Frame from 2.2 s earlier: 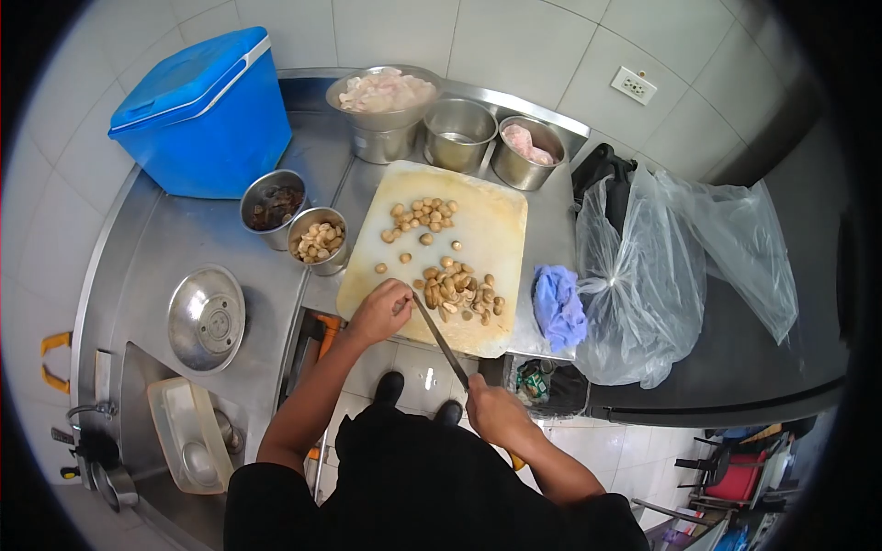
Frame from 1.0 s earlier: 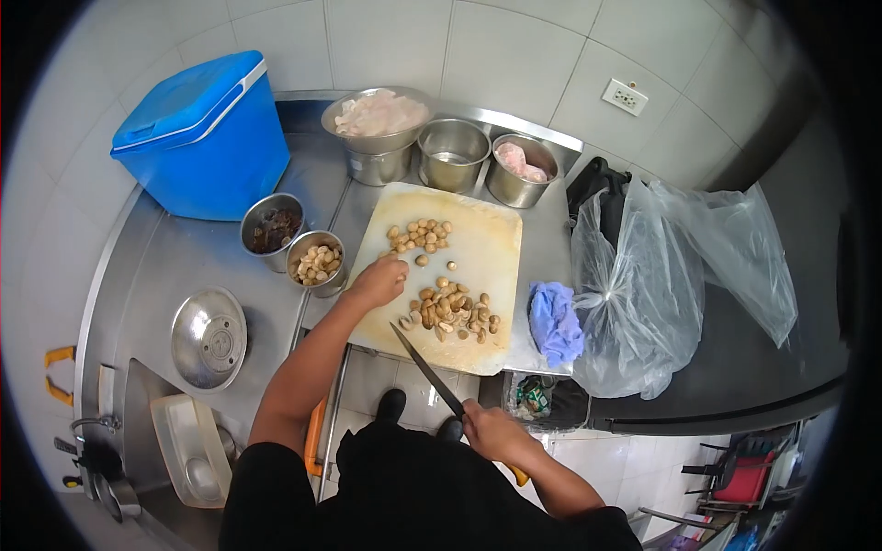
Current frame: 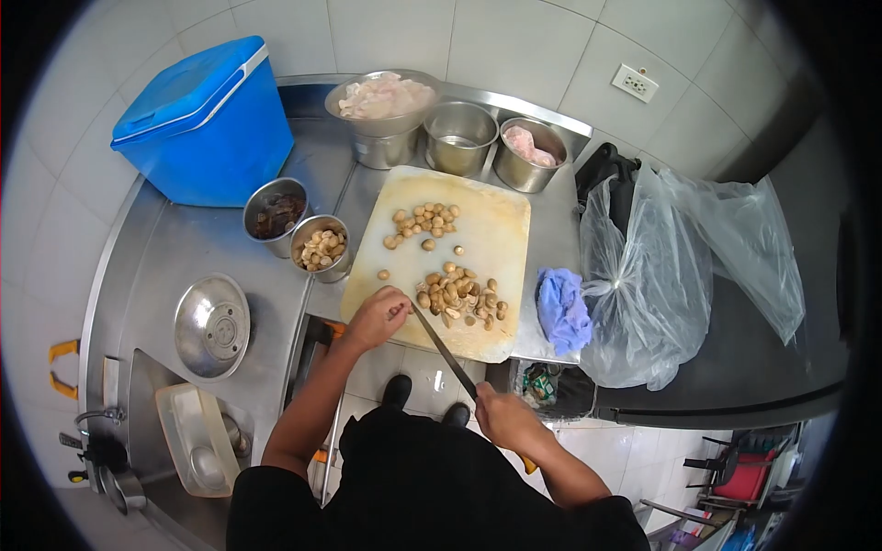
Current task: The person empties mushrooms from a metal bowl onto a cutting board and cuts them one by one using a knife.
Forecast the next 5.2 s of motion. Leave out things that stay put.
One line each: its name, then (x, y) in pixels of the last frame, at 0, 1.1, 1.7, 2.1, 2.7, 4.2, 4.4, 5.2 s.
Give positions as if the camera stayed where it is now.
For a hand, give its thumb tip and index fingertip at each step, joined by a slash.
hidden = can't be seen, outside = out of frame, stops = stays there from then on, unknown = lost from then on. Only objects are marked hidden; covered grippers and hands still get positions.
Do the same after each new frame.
long knife with yellow handle: (470, 387) (492, 373) (468, 381) (461, 380) (467, 385) (467, 379) stops
small round brown mushroom: (383, 274) (389, 279) (400, 297) (399, 295) (403, 298) hidden hidden hidden
small round brown mushroom: (429, 244) (429, 244) (429, 244) (429, 244) (429, 244) (401, 300) stops
left hand: (405, 311)/(408, 307) (388, 284)/(390, 273) (397, 301)/(399, 295) stops
right hand: (480, 405)/(486, 398) (497, 390)/(496, 396) (477, 398)/(483, 392) (470, 398)/(477, 389) (475, 402)/(483, 394) (476, 396)/(482, 387) (477, 398)/(483, 389) (466, 392)/(474, 385)

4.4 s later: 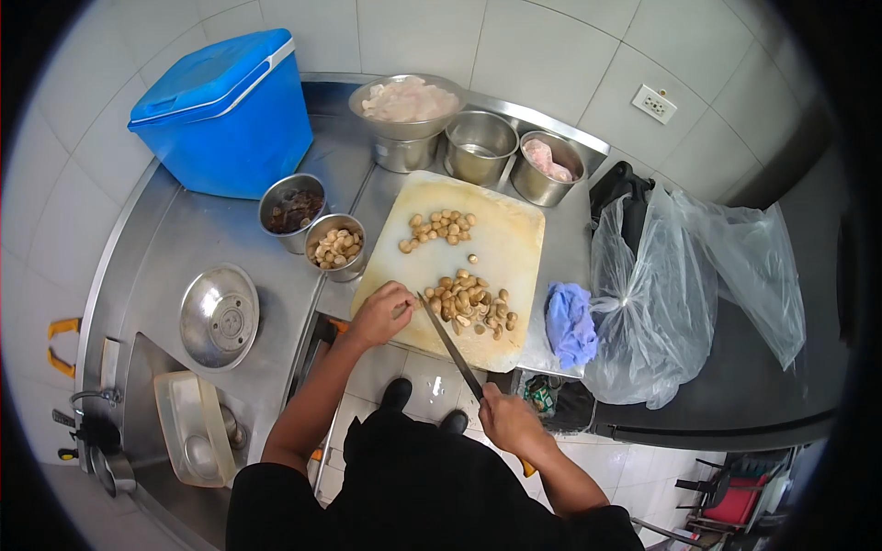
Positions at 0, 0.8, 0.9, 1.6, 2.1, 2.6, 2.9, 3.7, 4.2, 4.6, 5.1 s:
small round brown mushroom: (405, 245) (405, 245) (405, 245) (405, 245) (405, 303) (406, 304) (406, 304) hidden hidden hidden hidden
small round brown mushroom: hidden hidden hidden hidden (413, 242) (413, 242) (413, 242) (413, 244) (413, 300) stops
left hand: (410, 310)/(411, 302) (407, 310)/(410, 302) (407, 310)/(410, 302) (408, 254)/(404, 243) (409, 308)/(403, 298) (402, 308)/(404, 301) (400, 308)/(403, 300) (413, 255)/(409, 244) (405, 306)/(413, 295) stops
right hand: (483, 405)/(490, 397) (473, 399)/(481, 393) (478, 405)/(485, 398) (471, 412)/(476, 404) (480, 391)/(486, 383) (474, 404)/(479, 395) (466, 397)/(470, 388) (470, 405)/(473, 394) (482, 400)/(489, 392) stops

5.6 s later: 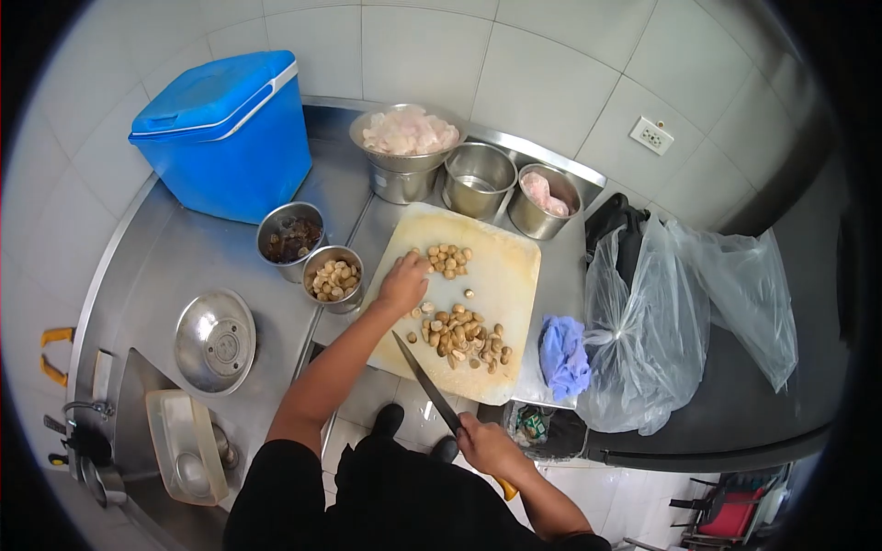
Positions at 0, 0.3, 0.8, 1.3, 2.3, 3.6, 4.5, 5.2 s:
long knife with yellow handle: (451, 417) (462, 410) (466, 415) (467, 417) (469, 422) (467, 419) (468, 415) (450, 414)
small round brown mushroom: hidden (423, 264) (408, 324) (411, 335) (409, 335) (410, 338) hidden hidden
left hand: (425, 282)/(427, 268) (419, 276)/(424, 263) (407, 333)/(408, 325) (406, 339)/(408, 335) (405, 333)/(405, 329) (407, 343)/(409, 339) (401, 338)/(403, 330) (419, 269)/(424, 256)
right hand: (458, 434)/(461, 422) (469, 426)/(473, 414) (472, 429)/(476, 418) (475, 433)/(480, 423) (478, 434)/(482, 428) (476, 434)/(481, 425) (477, 434)/(482, 426) (458, 431)/(462, 421)

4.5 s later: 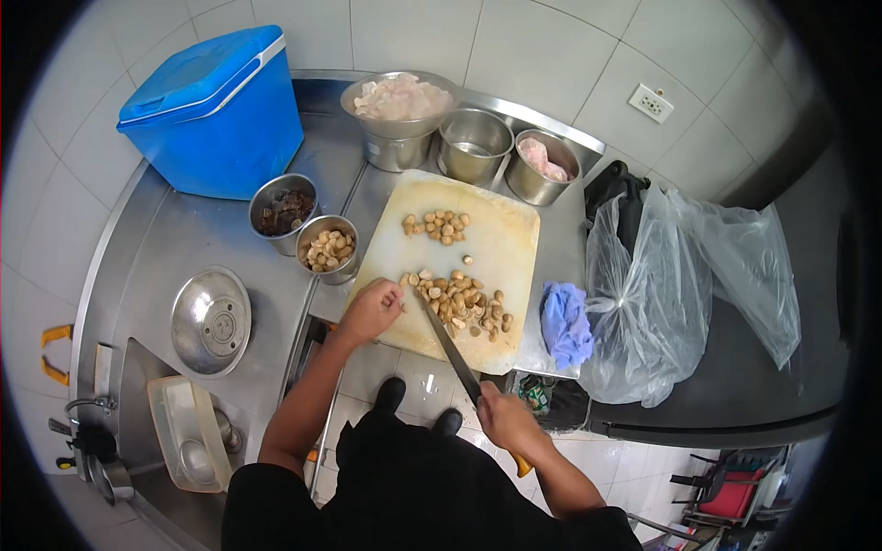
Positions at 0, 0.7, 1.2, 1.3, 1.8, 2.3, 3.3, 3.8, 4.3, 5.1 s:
long knife with yellow handle: (470, 384) (451, 384) (466, 387) (467, 390) (465, 392) (462, 395) (457, 392) (463, 392) (464, 394) (456, 383)
small round brown mushroom: hidden (416, 225) (408, 266) (406, 290) (404, 315) (403, 315) hidden hidden hidden hidden
small round brown mushroom: hidden hidden (400, 238) (400, 238) (400, 238) (400, 238) (400, 237) (411, 276) (398, 315) (401, 314)
left hand: (399, 306)/(401, 298) (416, 236)/(420, 223) (408, 271)/(411, 262) (402, 298)/(405, 290) (402, 321)/(404, 314) (401, 320)/(403, 313) (401, 244)/(402, 238) (406, 277)/(403, 271) (392, 325)/(392, 309) (388, 299)/(389, 295)
right hand: (480, 404)/(484, 396) (460, 402)/(464, 392) (475, 403)/(480, 393) (475, 405)/(480, 396) (475, 411)/(478, 395) (469, 410)/(471, 397) stops

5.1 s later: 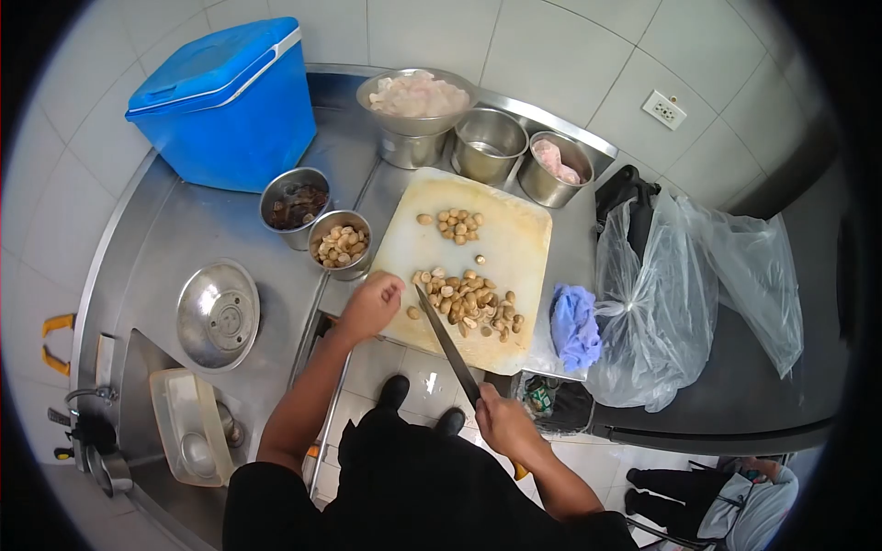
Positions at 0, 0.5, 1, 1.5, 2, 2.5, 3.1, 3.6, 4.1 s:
small round brown mushroom: (425, 218) (421, 210) (409, 299) (406, 322) (406, 320) (413, 319) (413, 321) hidden hidden
small round brown mushroom: hidden hidden hidden hidden hidden hidden hidden (466, 231) (407, 310)
left hand: (401, 297)/(402, 292) (425, 221)/(429, 212) (408, 303)/(409, 294) (406, 331)/(405, 323) (404, 329)/(404, 320) (406, 326)/(408, 316) (445, 252)/(452, 242) (460, 243)/(468, 236) (411, 313)/(409, 307)
right hand: (478, 408)/(483, 397) (478, 410)/(482, 395) (480, 406)/(483, 394) (481, 413)/(482, 394) (483, 416)/(482, 394) (472, 400)/(472, 382) (467, 412)/(464, 394) (476, 406)/(478, 393) (474, 401)/(476, 370)

